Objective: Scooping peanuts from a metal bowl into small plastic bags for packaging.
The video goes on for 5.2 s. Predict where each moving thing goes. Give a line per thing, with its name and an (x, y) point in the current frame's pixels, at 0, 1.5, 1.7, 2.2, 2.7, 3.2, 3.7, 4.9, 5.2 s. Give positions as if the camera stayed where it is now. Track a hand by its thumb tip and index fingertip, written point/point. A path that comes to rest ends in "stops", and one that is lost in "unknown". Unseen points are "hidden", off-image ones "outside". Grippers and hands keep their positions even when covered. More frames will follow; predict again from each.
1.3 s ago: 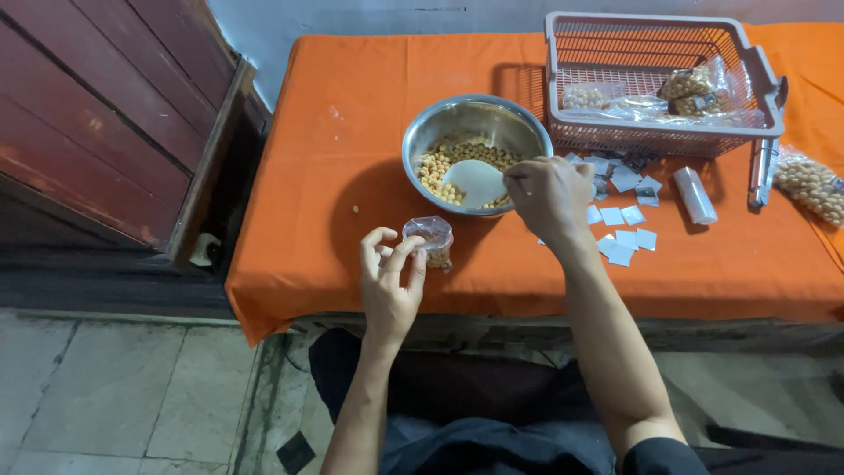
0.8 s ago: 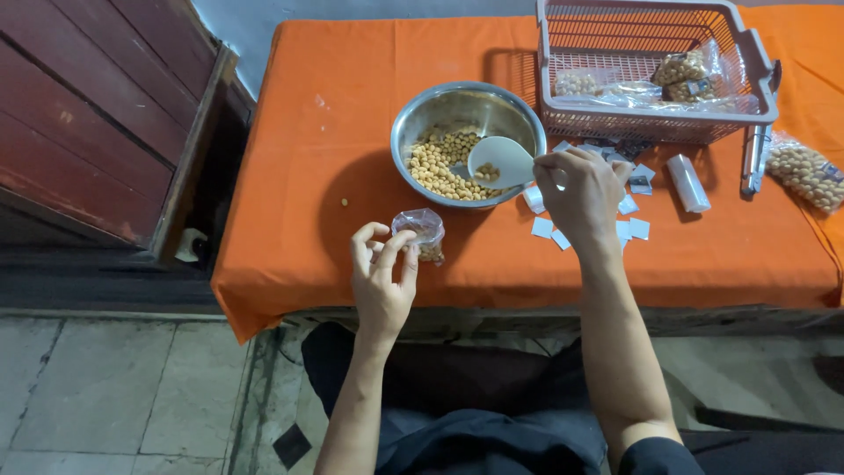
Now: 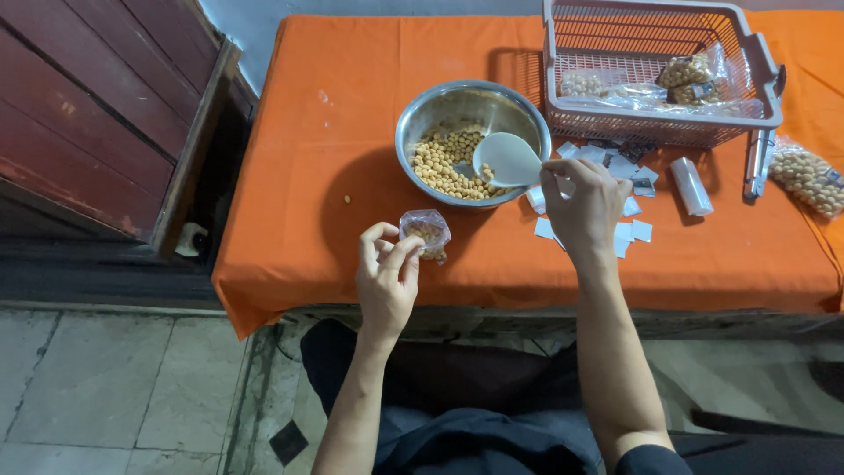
white plastic spoon: (518, 162) (507, 166) (493, 173) (488, 152) (479, 164) (484, 179) (498, 134) (504, 174) (490, 175)
left hand: (414, 247)/(419, 246) (413, 251)/(419, 235) (413, 248)/(419, 241) (413, 247)/(417, 243) (411, 249)/(418, 238) (415, 246)/(419, 239) (413, 245)/(416, 241) (405, 242)/(416, 233) (418, 227)/(424, 220)
right hand: (547, 172)/(543, 170) (532, 170)/(533, 167) (518, 178)/(517, 173) (511, 161)/(507, 158) (501, 162)/(503, 158) (515, 183)/(512, 176) (517, 138)/(519, 133) (530, 169)/(530, 161) (520, 172)/(522, 160)

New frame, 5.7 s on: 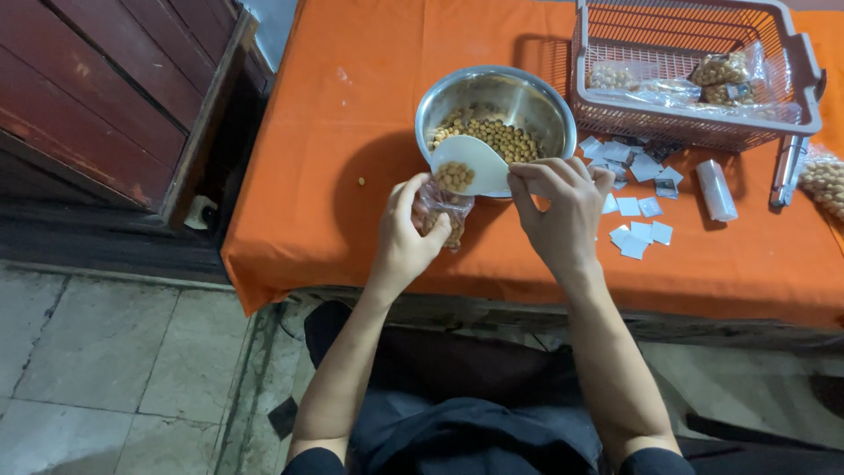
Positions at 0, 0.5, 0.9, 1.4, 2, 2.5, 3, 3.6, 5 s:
white plastic spoon: (484, 169) (476, 174) (465, 192) (495, 171) (524, 164) (484, 186) (470, 191) (493, 170) (509, 162)
small clear bag of peanuts: (444, 216) (443, 219) (442, 222) (448, 217) (450, 221) (448, 226) (446, 226) (441, 223) (473, 224)
left hand: (443, 220)/(424, 177) (432, 211)/(418, 177) (431, 214)/(413, 182) (438, 216)/(445, 211) (440, 226)/(447, 231) (436, 219)/(445, 225) (436, 221)/(445, 223) (437, 257)/(420, 193) (476, 246)/(468, 226)
right hand: (512, 173)/(509, 169) (504, 184)/(503, 182) (496, 207)/(491, 208) (518, 165)/(520, 165) (556, 161)/(555, 155) (515, 189)/(513, 183) (506, 188)/(491, 192) (512, 170)/(514, 160) (474, 247)/(486, 219)

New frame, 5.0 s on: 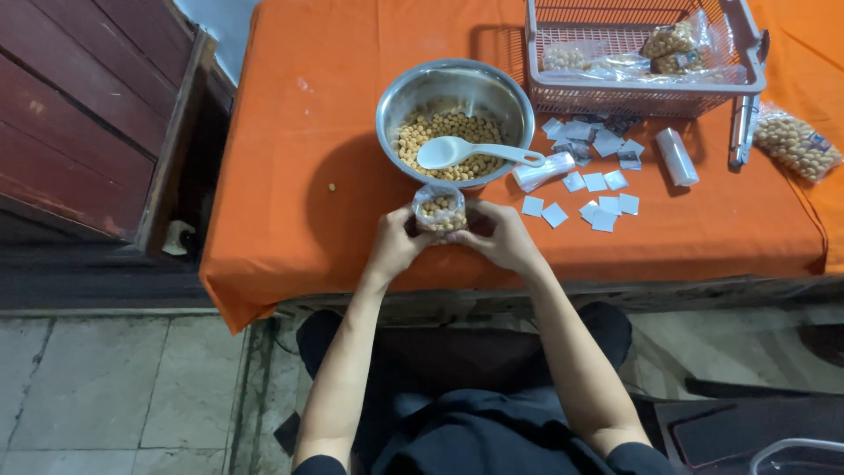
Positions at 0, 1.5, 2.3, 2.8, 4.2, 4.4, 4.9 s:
small clear bag of peanuts: (440, 212) (458, 204) stops
small dark label sticker: (574, 182) (574, 182) (581, 177) (574, 213) (494, 245) stops
left hand: (448, 235)/(437, 216) (482, 211)/(460, 211) (477, 223)/(436, 182) (443, 221)/(410, 200) (495, 239)/(497, 226) (503, 244)/(501, 228) (500, 252)/(493, 229)
right hand: (445, 236)/(453, 206) (461, 234)/(478, 202) (562, 181)/(582, 164) (577, 191)/(577, 194) (515, 239)/(506, 241) (502, 254)/(499, 246) (507, 257)/(496, 252)

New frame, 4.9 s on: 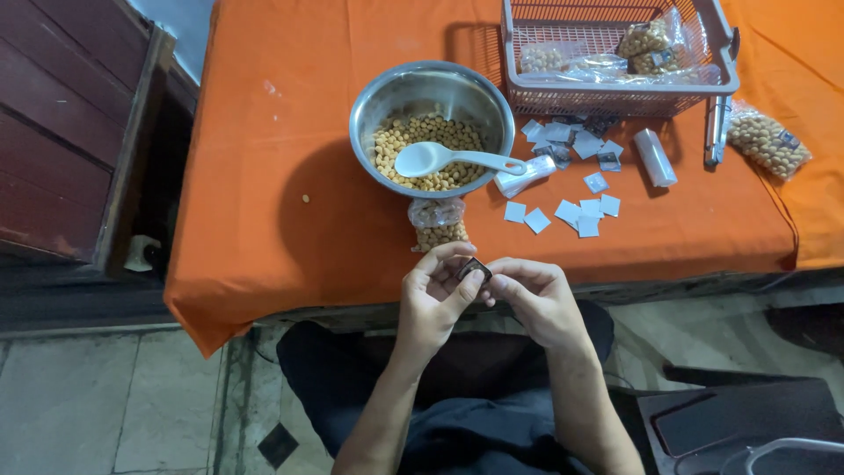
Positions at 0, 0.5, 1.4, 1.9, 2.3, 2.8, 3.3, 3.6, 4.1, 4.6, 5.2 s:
left hand: (485, 275)/(477, 251) (484, 282)/(474, 256) (483, 283)/(474, 263) (484, 282)/(478, 263) (485, 289)/(476, 267) (482, 290)/(474, 270) (484, 291)/(473, 263) (488, 291)/(478, 266) (487, 287)/(476, 265) (491, 290)/(486, 274) (491, 290)/(491, 279)
right hand: (493, 278)/(481, 274) (489, 287)/(480, 285) (485, 286)/(483, 286) (478, 283)/(480, 284) (489, 289)/(481, 296) (490, 293)/(478, 297) (492, 296)/(488, 303) (493, 295)/(488, 298) (494, 291)/(483, 290) (491, 287)/(485, 288) (494, 283)/(489, 288)

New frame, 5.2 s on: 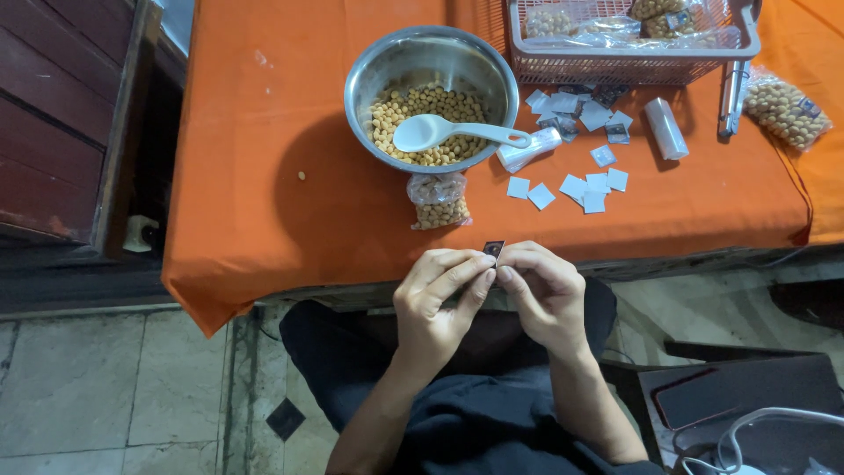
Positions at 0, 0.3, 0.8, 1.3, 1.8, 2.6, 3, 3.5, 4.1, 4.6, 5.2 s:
small clear bag of peanuts: (439, 201) (439, 201) (439, 201) (439, 201) (439, 201) (437, 203) (443, 212) (460, 235) (465, 233) (473, 235) (494, 226)
small dark label sticker: (492, 249) (483, 249) (446, 232) (471, 256) (450, 228) (443, 216) hidden hidden hidden hidden (483, 246)
white square sticker backing: (491, 263) (489, 264) (547, 188) stops
left hand: (495, 270)/(495, 258) (479, 261)/(481, 259) (432, 241)/(437, 238) (470, 286)/(481, 272) (416, 229)/(395, 206) (419, 213)/(401, 187) (432, 194)/(433, 195) (458, 188)/(450, 186) (463, 177)/(456, 178) (468, 187)/(460, 164) (492, 205)/(489, 189)
right hand: (499, 262)/(493, 267) (496, 266)/(489, 269) (535, 212)/(552, 194) (482, 262)/(473, 263) (464, 223)/(465, 222) (460, 209)/(472, 195) (462, 195)/(476, 178) (477, 208)/(470, 173) (472, 248)/(469, 209) (479, 228)/(480, 215) (501, 221)/(509, 184)

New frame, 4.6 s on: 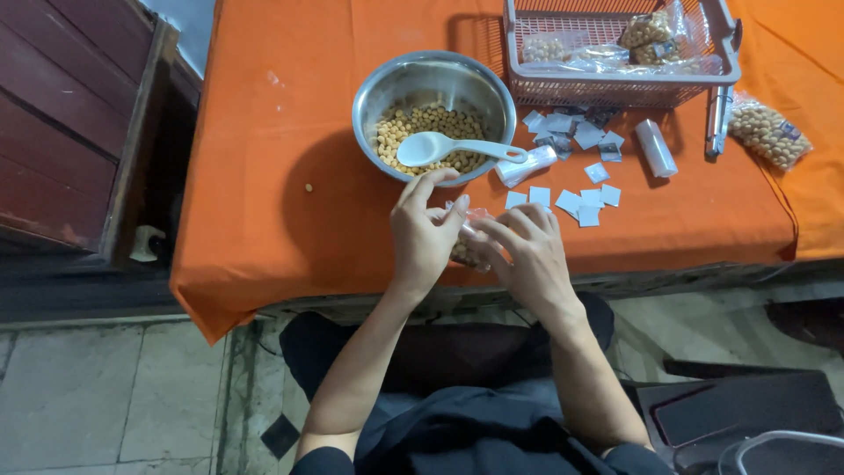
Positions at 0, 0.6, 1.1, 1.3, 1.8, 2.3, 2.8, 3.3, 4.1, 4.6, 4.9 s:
small clear bag of peanuts: (471, 241) (491, 233) (501, 239) (502, 245) (502, 248) (492, 246) (502, 240) (501, 256) (662, 10) (655, 21) (658, 30)
small dark label sticker: hidden (481, 252) (485, 264) (475, 268) (474, 274) (468, 277) (482, 277) (496, 276) (644, 12) hidden hidden
left hand: (466, 196)/(459, 174) (489, 214)/(486, 199) (485, 226)/(487, 214) (483, 230)/(488, 225) (485, 236)/(477, 215) (474, 235)/(465, 214) (500, 244)/(503, 228) (505, 234)/(506, 221) (396, 217)/(394, 214) stops
right hand: (477, 236)/(478, 224) (498, 229)/(505, 194) (555, 203)/(563, 177) (611, 175)/(618, 159) (529, 235)/(581, 181) (565, 226)/(616, 164) (498, 263)/(518, 209) (516, 254)/(507, 244) outside/(695, 6) (644, 10)/outside (668, 25)/(691, 39)

